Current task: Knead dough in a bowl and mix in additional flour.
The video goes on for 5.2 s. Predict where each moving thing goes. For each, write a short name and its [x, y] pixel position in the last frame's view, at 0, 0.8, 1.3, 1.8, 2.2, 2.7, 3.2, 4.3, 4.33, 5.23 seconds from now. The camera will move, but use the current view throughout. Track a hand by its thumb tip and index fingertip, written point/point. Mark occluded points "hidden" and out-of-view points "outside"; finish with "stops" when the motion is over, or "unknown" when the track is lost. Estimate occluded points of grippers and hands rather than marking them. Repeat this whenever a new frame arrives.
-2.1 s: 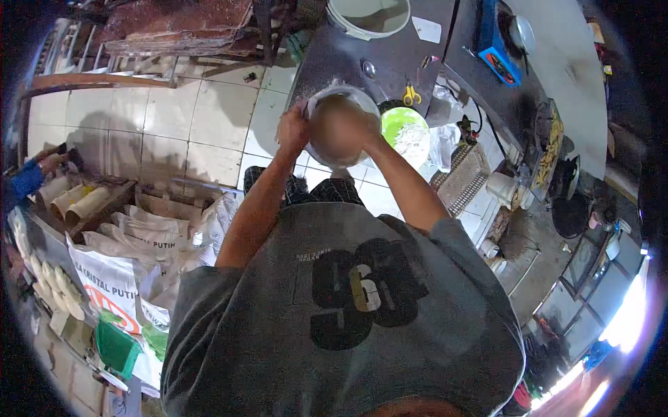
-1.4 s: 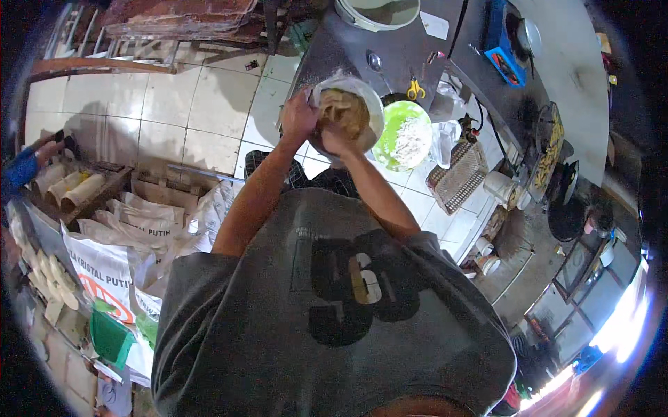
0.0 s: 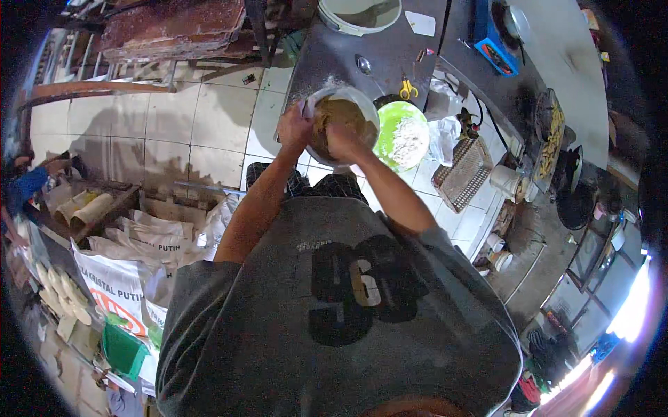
white plastic mixing bowl: [340, 125] [340, 114] [328, 117] [331, 117] [330, 117] [334, 120] [342, 126] stops
yellow-brown dough: [340, 122] [338, 114] [325, 117] [329, 120] [325, 121] [329, 123] [338, 123] stops
left hand: [311, 114]/[303, 103] [314, 136]/[314, 144] [299, 136]/[292, 133] [300, 133]/[294, 127] [302, 135]/[294, 123] [300, 137]/[299, 133] [310, 138]/[307, 139] [305, 128]/[301, 125] [305, 129]/[300, 126] [306, 146]/[296, 138]
right hand: [330, 136]/[332, 135] [325, 126]/[323, 124] [319, 130]/[326, 108] [326, 104]/[336, 91] [331, 115]/[336, 99] [345, 108]/[333, 109] [322, 156]/[324, 148] [333, 135]/[332, 123] [332, 129]/[332, 118] [337, 136]/[339, 135]

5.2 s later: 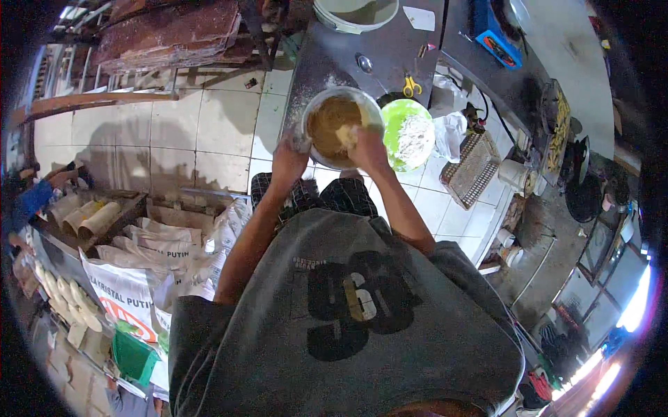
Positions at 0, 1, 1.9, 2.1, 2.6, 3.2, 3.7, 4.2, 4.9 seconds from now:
left hand: [310, 149]/[299, 141] [307, 138]/[302, 134] [312, 153]/[304, 157] [307, 154]/[302, 157] [310, 151]/[304, 153] [314, 152]/[310, 150] [318, 151]/[313, 144] [315, 153]/[310, 146] [320, 152]/[312, 150]
right hand: [341, 138]/[343, 136] [328, 151]/[328, 143] [321, 128]/[323, 123] [333, 150]/[332, 147] [330, 141]/[334, 136] [327, 132]/[332, 118] [320, 136]/[325, 125] [323, 148]/[326, 135] [335, 129]/[340, 122]

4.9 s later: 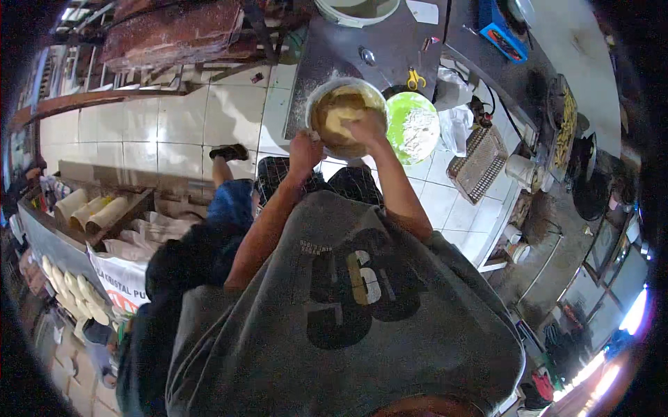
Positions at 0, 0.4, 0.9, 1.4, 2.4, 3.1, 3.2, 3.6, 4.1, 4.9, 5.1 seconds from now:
left hand: [325, 144]/[317, 142] [319, 138]/[317, 135] [316, 144]/[310, 143] [322, 144]/[314, 144] [398, 172]/[393, 165] [428, 140]/[434, 125] [422, 140]/[428, 127] [419, 142]/[421, 124] [416, 138]/[422, 126] [417, 125]/[408, 120] [390, 127]/[382, 112]
right hand: [340, 122]/[344, 114] [333, 128]/[333, 119] [358, 132]/[358, 107] [350, 142]/[356, 113] [440, 158]/[439, 149] [471, 179]/[466, 171] [471, 177]/[465, 169] [467, 170]/[463, 164] [471, 173]/[467, 165] [461, 157]/[456, 150] [455, 150]/[450, 143]

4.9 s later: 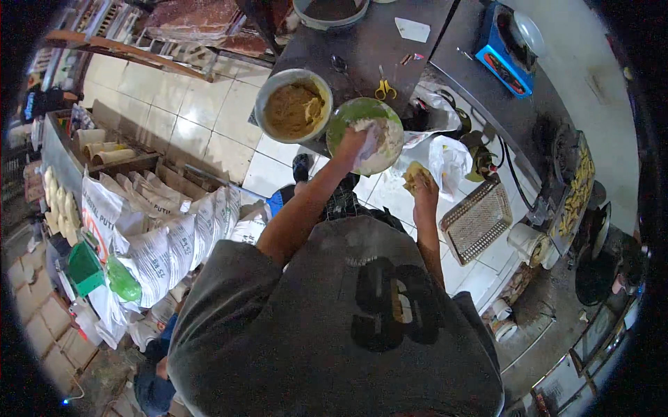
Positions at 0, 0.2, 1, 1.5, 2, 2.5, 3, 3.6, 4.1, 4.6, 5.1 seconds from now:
white plastic mixing bowl: [293, 105] [293, 105] [293, 105] [293, 105] [293, 105] [294, 105] [304, 113] [302, 111] [302, 110] [326, 117] [321, 112]
yellow-brown dough: [293, 109] [293, 109] [293, 109] [293, 109] [293, 109] [296, 107] [303, 113] [305, 113] [307, 112] [323, 118] [321, 109]
left hand: [373, 131]/[369, 128] [336, 124]/[333, 109] [291, 96]/[299, 91] [276, 92]/[277, 74] [296, 113]/[296, 90] [275, 120]/[276, 107] [275, 115]/[270, 89] [274, 103]/[269, 87] [277, 107]/[275, 101] [297, 130]/[295, 128] [299, 126]/[297, 126]
right hand: [418, 173]/[416, 166] [408, 161]/[406, 155] [401, 155]/[398, 150] [398, 152]/[395, 147] [387, 151]/[387, 145] [309, 122]/[313, 109] [307, 102]/[314, 101] [314, 117]/[319, 116] [313, 116]/[322, 121] [326, 118]/[337, 114] [313, 116]/[318, 110]

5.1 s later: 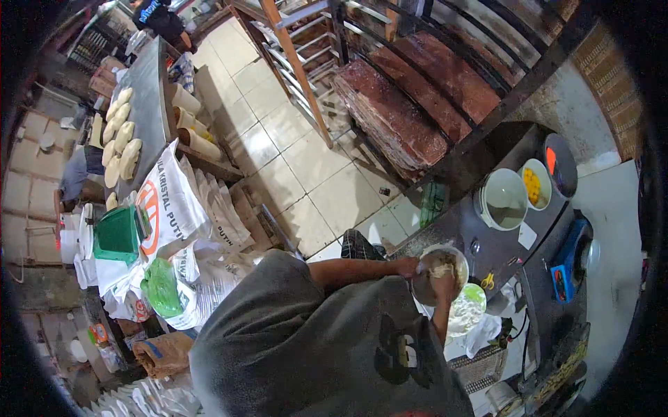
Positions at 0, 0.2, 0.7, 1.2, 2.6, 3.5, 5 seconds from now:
left hand: [417, 274]/[414, 271] [413, 277]/[414, 272] [418, 278]/[414, 274] [401, 277]/[410, 266] [425, 250]/[429, 236] [410, 254]/[415, 245] [417, 248]/[415, 246]
right hand: [431, 273]/[435, 268] [428, 275]/[435, 266] [424, 282]/[438, 269] [438, 276]/[447, 275] [414, 277]/[419, 271] [423, 269]/[423, 267] [432, 267]/[436, 262]

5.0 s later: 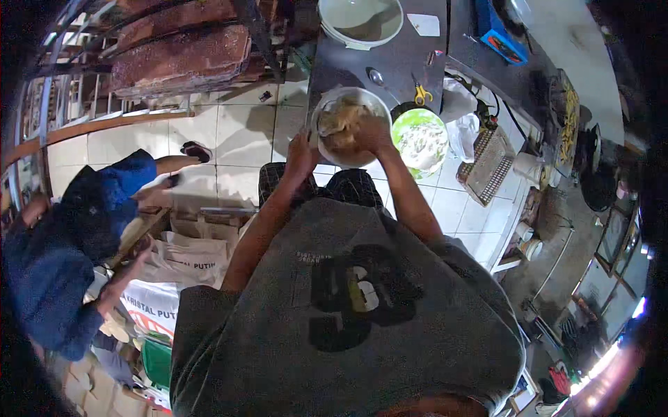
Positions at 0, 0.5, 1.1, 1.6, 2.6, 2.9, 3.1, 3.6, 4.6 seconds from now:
white plastic mixing bowl: [351, 126] [351, 130] [351, 132] [351, 131] [354, 136] [353, 133] [352, 139] [350, 143] [354, 139]
yellow-brown dough: [345, 127] [348, 131] [351, 127] [350, 132] [353, 133] [352, 133] [348, 137] [346, 144] [350, 139]
left hand: [314, 136]/[313, 134] [316, 137]/[311, 120] [321, 135]/[314, 123] [324, 132]/[316, 121] [325, 130]/[311, 114] [323, 129]/[311, 112] [317, 136]/[310, 114] [328, 122]/[330, 104] [327, 125]/[326, 106]
right hand: [350, 133]/[350, 124] [340, 129]/[344, 123] [340, 138]/[341, 132] [354, 140]/[353, 128] [342, 150]/[341, 142] [343, 158]/[340, 151] [358, 145]/[358, 135] [351, 148]/[351, 142] [355, 140]/[357, 132]

